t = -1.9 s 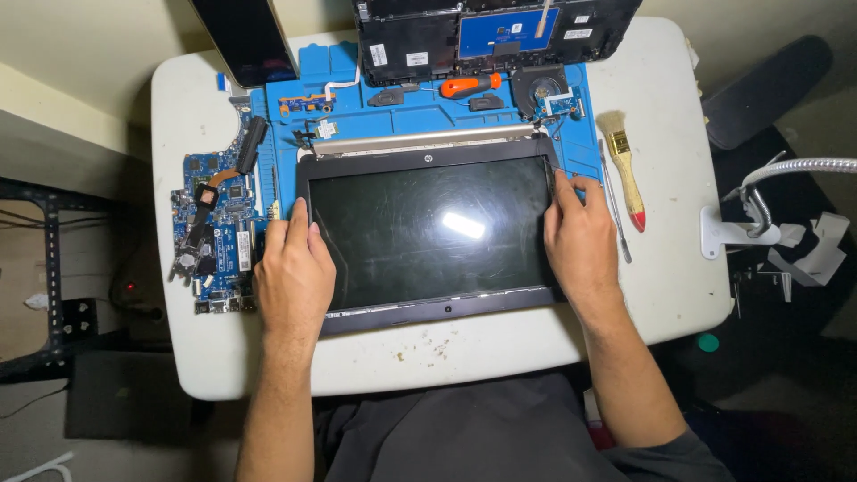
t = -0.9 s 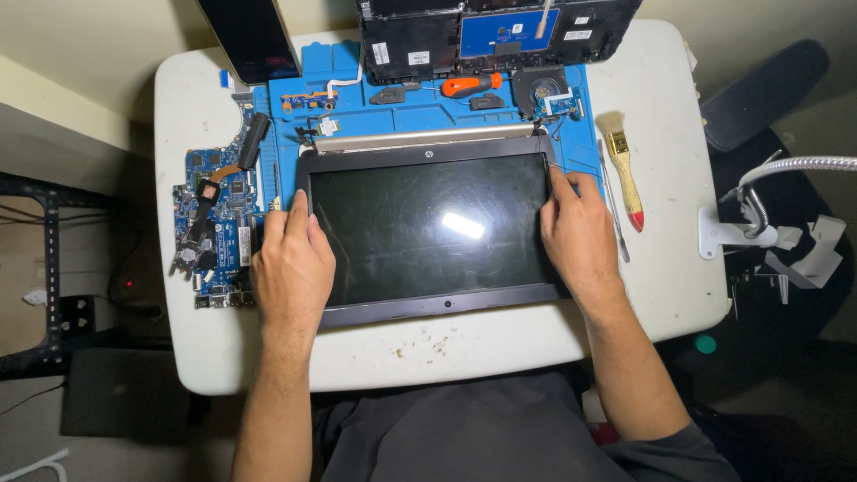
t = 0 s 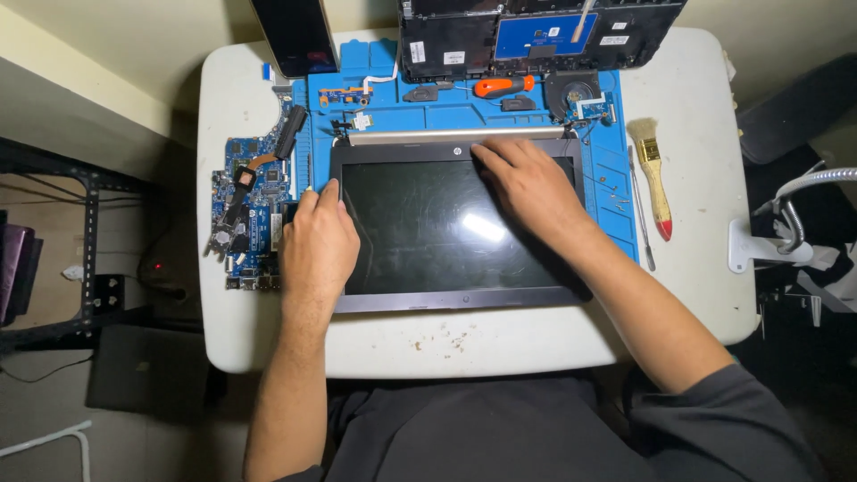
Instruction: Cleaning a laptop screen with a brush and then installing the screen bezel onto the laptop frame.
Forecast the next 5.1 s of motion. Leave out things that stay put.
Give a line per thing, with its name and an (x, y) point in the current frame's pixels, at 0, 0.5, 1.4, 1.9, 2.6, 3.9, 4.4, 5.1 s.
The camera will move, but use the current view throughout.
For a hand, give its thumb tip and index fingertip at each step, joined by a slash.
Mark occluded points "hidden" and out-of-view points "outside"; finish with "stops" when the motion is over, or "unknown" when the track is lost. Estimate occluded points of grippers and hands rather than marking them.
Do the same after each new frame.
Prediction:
left hand: (334, 203)/(334, 185) (335, 203)/(335, 187) (349, 203)/(366, 160) (354, 160)/(366, 155) (363, 157)/(365, 159) (381, 191)/(363, 157) (380, 166)/(381, 152) (425, 157)/(428, 151)
right hand: (486, 172)/(475, 151) (482, 153)/(480, 148) (483, 152)/(481, 150) (487, 152)/(477, 150) (426, 158)/(430, 154) (455, 191)/(453, 156) (547, 157)/(547, 145) (545, 153)/(526, 145)

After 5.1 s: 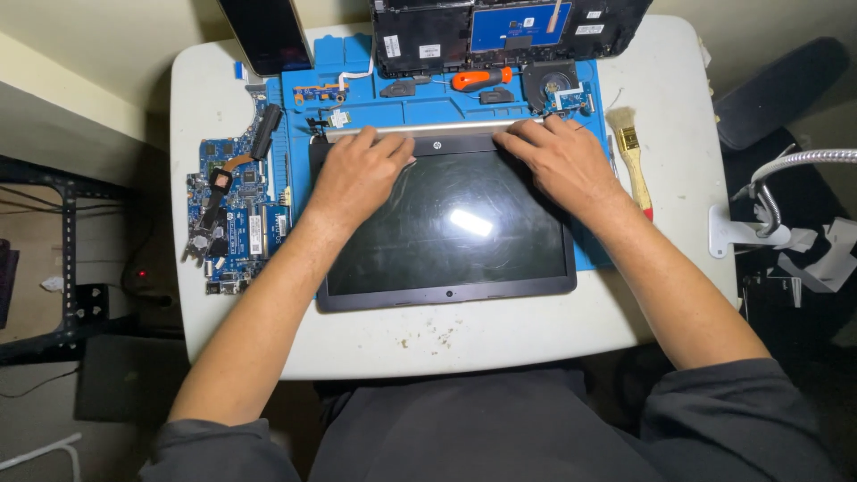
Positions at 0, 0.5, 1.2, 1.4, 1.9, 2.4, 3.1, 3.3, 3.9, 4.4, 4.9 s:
left hand: (405, 152)/(407, 146) (425, 150)/(424, 147) (422, 165)/(428, 148) (372, 158)/(385, 149) (341, 153)/(354, 151) (354, 163)/(356, 150) (341, 156)/(348, 147) (344, 156)/(349, 149) (347, 157)/(347, 153) (318, 167)/(322, 153) (328, 170)/(325, 152)
right hand: (525, 144)/(506, 137) (469, 151)/(463, 135) (472, 156)/(463, 145) (518, 149)/(498, 147) (519, 139)/(508, 139) (510, 139)/(518, 145) (525, 139)/(522, 134) (531, 141)/(525, 131) (536, 138)/(530, 138) (414, 168)/(400, 153) (367, 179)/(353, 154)

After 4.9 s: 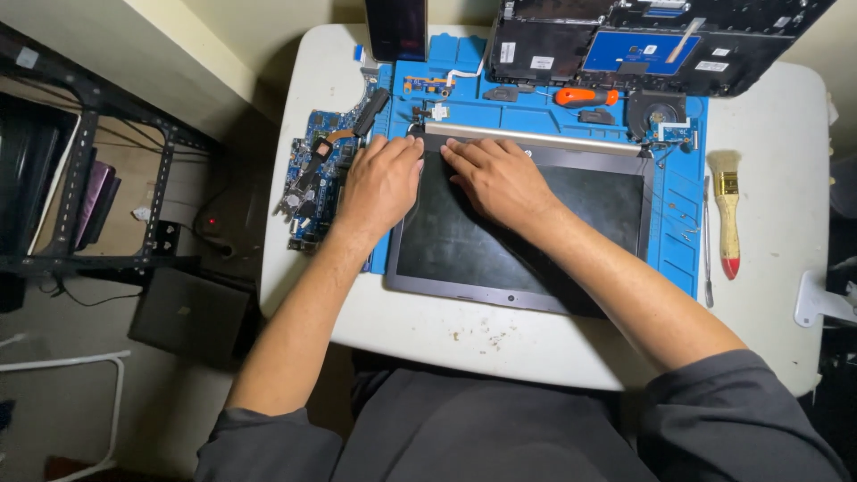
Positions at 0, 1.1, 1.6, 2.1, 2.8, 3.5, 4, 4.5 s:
HP laptop screen assembly with dark bezel: (520, 222) (519, 217) (523, 231) (521, 232) (518, 235) (518, 248) (520, 239) (525, 240)
left hand: (420, 160)/(421, 144) (418, 132)/(402, 120) (415, 142)/(412, 127) (407, 170)/(409, 151) (392, 152)/(387, 148) (389, 163)/(375, 153) (464, 161)/(393, 135) (533, 171)/(534, 144)
right hand: (452, 176)/(446, 150) (443, 147)/(446, 113) (448, 159)/(453, 148) (431, 155)/(433, 144) (432, 161)/(436, 120) (620, 180)/(661, 159) (616, 173)/(658, 162) (622, 176)/(672, 165)

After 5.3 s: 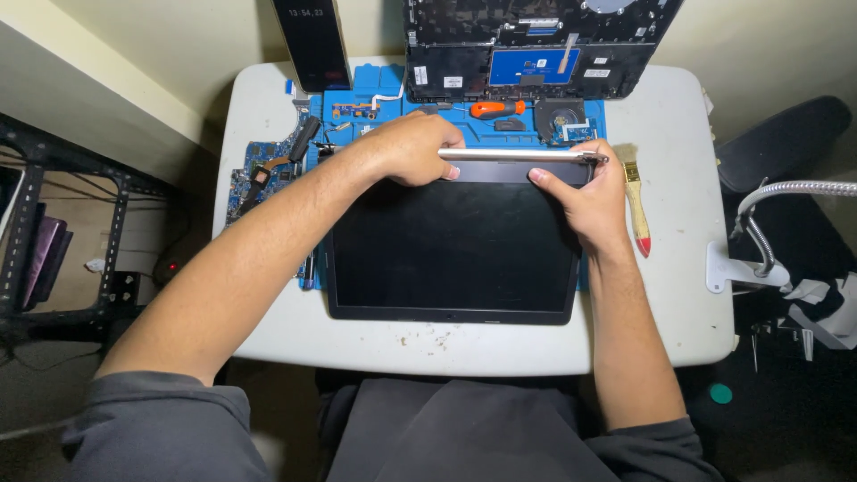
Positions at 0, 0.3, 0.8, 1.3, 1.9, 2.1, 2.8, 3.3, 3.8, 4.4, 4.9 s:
HP laptop screen assembly with dark bezel: (455, 241) (454, 240) (444, 236) (442, 239) (444, 244) (444, 245) (442, 239) (439, 235) (442, 236) (460, 240) (462, 237)
left hand: (455, 172)/(455, 163) (459, 163)/(459, 159) (449, 158)/(447, 156) (441, 161)/(442, 166) (443, 165)/(444, 169) (445, 166)/(446, 170) (445, 163)/(447, 168) (446, 160)/(446, 165) (446, 161)/(455, 151) (326, 178)/(336, 173) (338, 195)/(348, 214)
right hand: (528, 172)/(568, 156) (539, 165)/(569, 152) (608, 205)/(679, 205) (576, 185)/(571, 168) (572, 168)/(562, 165) (574, 164)/(563, 157) (549, 167)/(546, 165) (561, 193)/(559, 190) (579, 177)/(563, 178) (581, 173)/(562, 173) (585, 175)/(567, 185)

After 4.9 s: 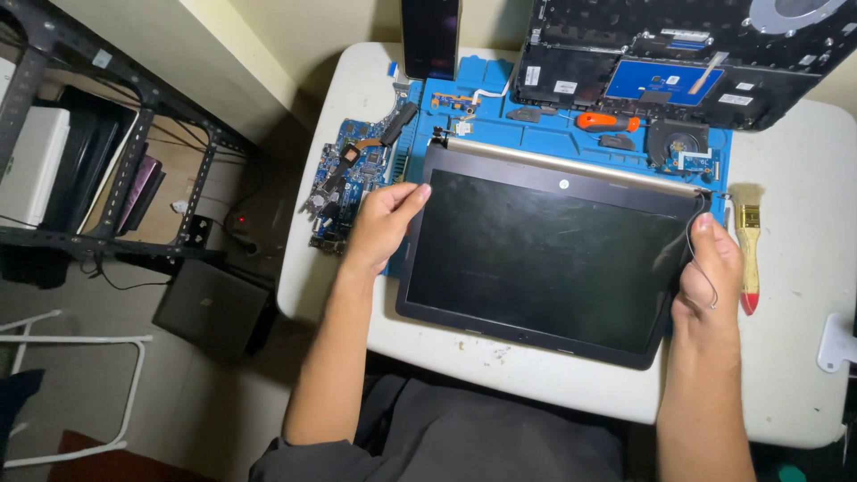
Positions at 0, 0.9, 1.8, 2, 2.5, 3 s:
HP laptop screen assembly with dark bezel: (546, 254) (547, 248) (556, 241) (554, 243) (564, 230) (562, 225)
left hand: (427, 189)/(432, 209) (420, 210)/(417, 231) (417, 231)/(425, 242) (413, 241)/(413, 259) (414, 250)/(416, 271) (416, 259)/(412, 251)
right hand: (700, 213)/(676, 220) (706, 214)/(681, 216) (715, 215)/(696, 208) (712, 214)/(692, 203) (730, 215)/(713, 204) (722, 210)/(706, 196)

